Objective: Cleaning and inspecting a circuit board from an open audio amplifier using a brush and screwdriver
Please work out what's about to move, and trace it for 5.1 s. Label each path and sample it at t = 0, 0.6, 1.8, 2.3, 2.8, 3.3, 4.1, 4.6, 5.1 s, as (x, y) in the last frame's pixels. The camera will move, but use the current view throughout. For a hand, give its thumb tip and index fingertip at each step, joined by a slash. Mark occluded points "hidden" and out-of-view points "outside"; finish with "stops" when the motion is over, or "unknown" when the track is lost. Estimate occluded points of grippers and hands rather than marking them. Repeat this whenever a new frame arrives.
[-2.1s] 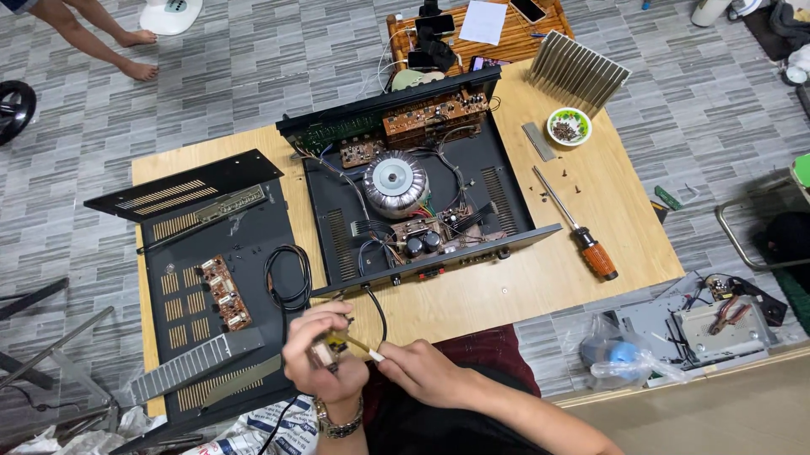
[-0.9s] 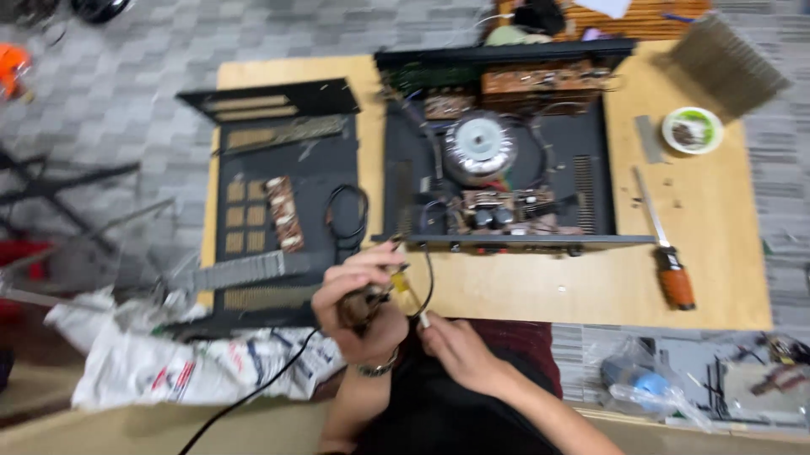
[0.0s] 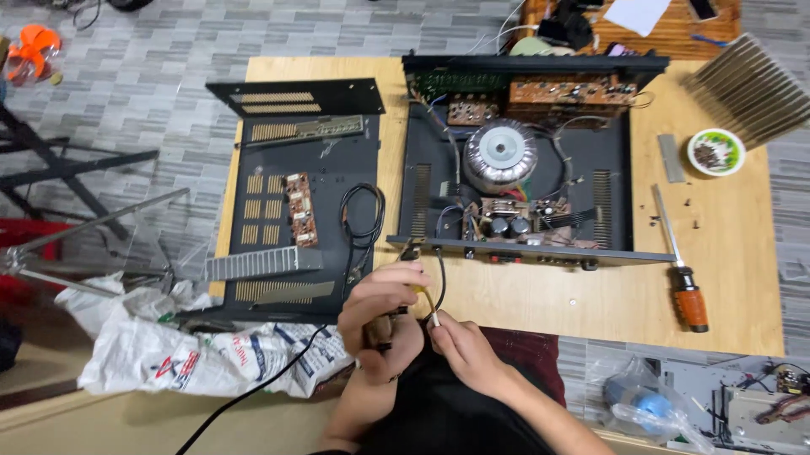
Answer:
yellow and white toothbrush: (434, 315) (438, 308) (431, 309) (439, 312) (439, 317) (452, 292) (436, 319) (445, 322) (512, 309)
narrow brown circuit board: (387, 313) (405, 329) (403, 295) (381, 301) (370, 295) (370, 314) (365, 305) (383, 298) (436, 302)
left hand: (365, 362)/(399, 301) (385, 379)/(426, 318) (384, 349)/(416, 289) (344, 359)/(385, 284) (330, 338)/(367, 284) (326, 356)/(367, 310) (316, 344)/(342, 295) (354, 339)/(377, 292) (442, 360)/(465, 299)
right hand: (435, 328)/(437, 340) (438, 326)/(439, 341) (437, 325)/(437, 347) (441, 329)/(443, 353) (442, 334)/(448, 357) (451, 304)/(454, 318) (442, 335)/(445, 353) (450, 337)/(456, 357) (518, 314)/(499, 331)

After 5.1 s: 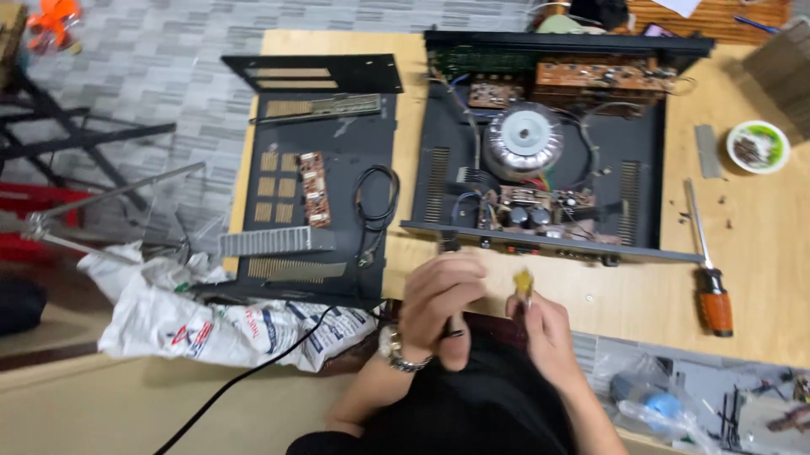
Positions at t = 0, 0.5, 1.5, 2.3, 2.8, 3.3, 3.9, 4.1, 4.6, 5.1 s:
yellow and white toothbrush: (526, 301) (506, 327) (488, 358) (490, 330) (499, 296) (526, 265) (557, 318) (561, 311) (551, 313) (551, 313)
narrow brown circuit board: (451, 291) (449, 303) (462, 345) (437, 332) (415, 330) (399, 346) (263, 92) (227, 185) (252, 201) (258, 214)
left hand: (455, 351)/(482, 290) (430, 329)/(471, 280) (444, 432)/(500, 356) (410, 393)/(466, 337) (344, 373)/(407, 345) (321, 409)/(383, 369) outside/(247, 19) (267, 49)/(296, 85) (259, 133)/(254, 154) (273, 159)/(266, 140)
right hand: (534, 306)/(511, 322) (510, 333)/(502, 335) (491, 365)/(476, 340) (491, 326)/(489, 324) (508, 291)/(506, 293) (527, 264)/(529, 273) (556, 318)/(551, 328) (563, 312)/(557, 324) (552, 314)/(550, 324) (553, 315)/(552, 324)

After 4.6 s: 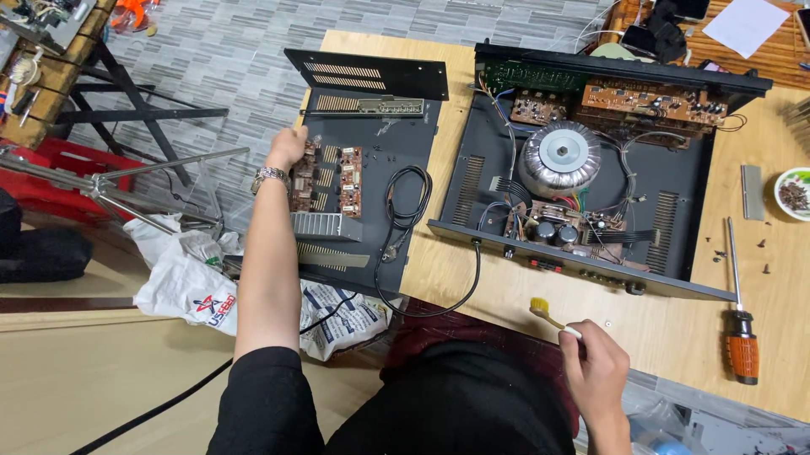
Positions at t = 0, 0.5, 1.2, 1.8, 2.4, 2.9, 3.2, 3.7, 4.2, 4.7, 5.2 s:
yellow and white toothbrush: (568, 329) (568, 328) (566, 331) (573, 329) (605, 318) (525, 311) (515, 310) (537, 300) (536, 304) (527, 324) (516, 327)
narrow brown circuit board: (351, 181) (351, 181) (354, 176) (365, 83) (496, 259) (505, 275) (510, 274) (492, 269) stops
left hand: (308, 125)/(300, 144) (317, 149)/(313, 131) (345, 160)/(340, 162) (358, 64)/(346, 51) (506, 235)/(511, 232) (487, 265)/(495, 254) (505, 278)/(498, 256) (513, 280)/(507, 243) (510, 281)/(503, 247) (502, 292)/(501, 253) (486, 295)/(502, 254)
right hand: (569, 330)/(566, 340) (570, 331)/(567, 340) (567, 332)/(565, 339) (574, 331)/(572, 334) (594, 331)/(591, 329) (527, 321)/(530, 340) (517, 325)/(516, 332) (538, 314)/(541, 327) (538, 319)/(541, 332) (530, 336)/(529, 343) (518, 339)/(521, 352)

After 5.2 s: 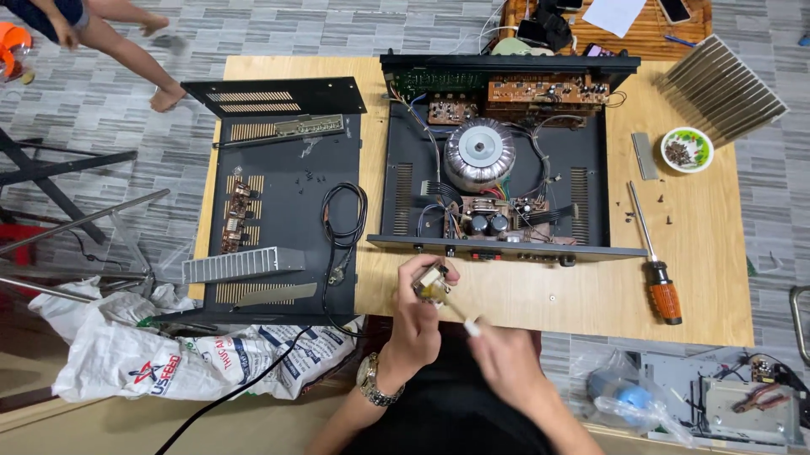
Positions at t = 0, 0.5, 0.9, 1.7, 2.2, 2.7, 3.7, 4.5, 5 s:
yellow and white toothbrush: (470, 325) (471, 305) (527, 291) (529, 291) (547, 290) (564, 289) (537, 268) (490, 317) (492, 323)
narrow brown circuit board: (430, 284) (438, 296) (462, 293) (460, 298) (463, 298) (465, 298) (439, 312) (434, 306) (445, 294)
left hand: (426, 308)/(438, 261) (403, 271)/(445, 254) (473, 295)/(476, 288) (476, 310)/(473, 284) (480, 314)/(476, 279) (477, 313)/(480, 280) (419, 327)/(457, 301) (420, 326)/(450, 275) (429, 315)/(457, 266)
right hand: (473, 336)/(479, 347) (482, 314)/(498, 324) (530, 293)/(549, 288) (535, 288)/(549, 286) unknown

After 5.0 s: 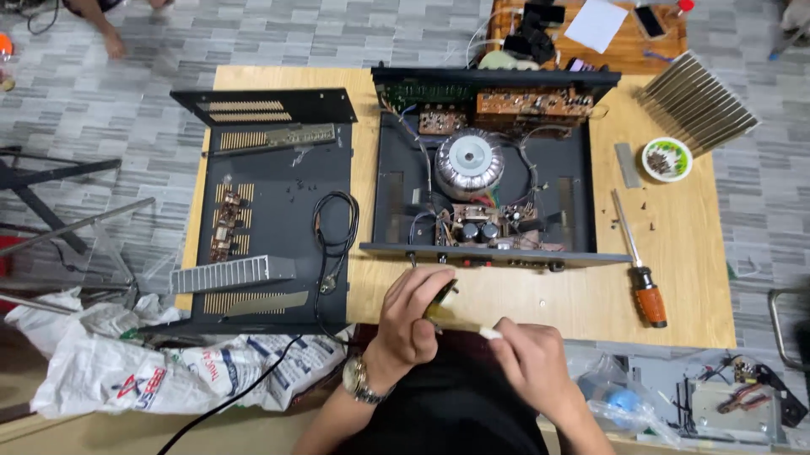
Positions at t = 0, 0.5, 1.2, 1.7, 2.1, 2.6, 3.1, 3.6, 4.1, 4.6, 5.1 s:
yellow and white toothbrush: (485, 331) (507, 299) (483, 290) (471, 312) (489, 296) (487, 303) (493, 307) (491, 313) (472, 351) (491, 300) (492, 270)
narrow brown circuit board: (439, 303) (442, 270) (430, 273) (434, 269) (431, 272) (426, 271) (431, 272) (435, 276) (434, 272) (426, 274) (440, 290)
left hand: (424, 324)/(450, 274) (424, 290)/(453, 247) (413, 291)/(449, 244) (415, 296)/(449, 247) (417, 292)/(445, 246) (412, 291)/(439, 245) (417, 295)/(442, 248) (424, 300)/(446, 252) (420, 291)/(445, 246) (381, 228)/(438, 229) (407, 246)/(453, 244)
right hand: (494, 334)/(507, 351) (514, 308)/(511, 312) (502, 315)/(489, 293) (491, 335)/(477, 310) (504, 318)/(496, 297) (506, 328)/(495, 304) (515, 332)/(501, 309) (512, 339)/(498, 316) (490, 363)/(472, 345) (507, 313)/(502, 302) (509, 268)/(506, 256)

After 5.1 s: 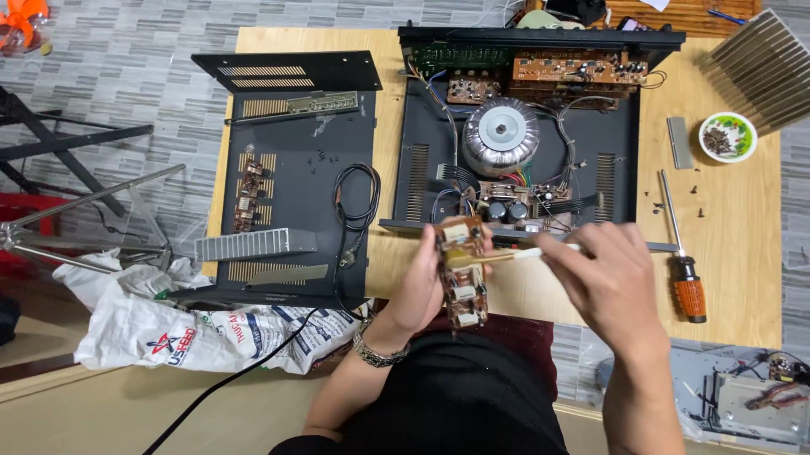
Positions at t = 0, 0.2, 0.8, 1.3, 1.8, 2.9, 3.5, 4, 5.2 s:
yellow and white toothbrush: (521, 254) (536, 240) (542, 247) (539, 250) (507, 263) (506, 278) (507, 277) (480, 292) (467, 309)
narrow brown circuit board: (463, 272) (464, 278) (461, 279) (456, 279) (462, 284) (434, 272) (457, 286) (407, 255) (415, 284)
left hand: (431, 224)/(480, 224) (437, 227)/(496, 244) (435, 229)/(493, 245) (429, 240)/(483, 247) (430, 239)/(487, 245) (384, 236)/(446, 237) (420, 249)/(478, 248) (351, 251)/(404, 225) (404, 320)/(409, 247)
right hand: (540, 252)/(538, 239) (557, 234)/(553, 221) (560, 248)/(560, 234) (558, 249)/(552, 239) (525, 259)/(519, 253) (517, 287)/(511, 276) (517, 287)/(511, 275) (492, 304)/(489, 294) (472, 318)/(465, 333)

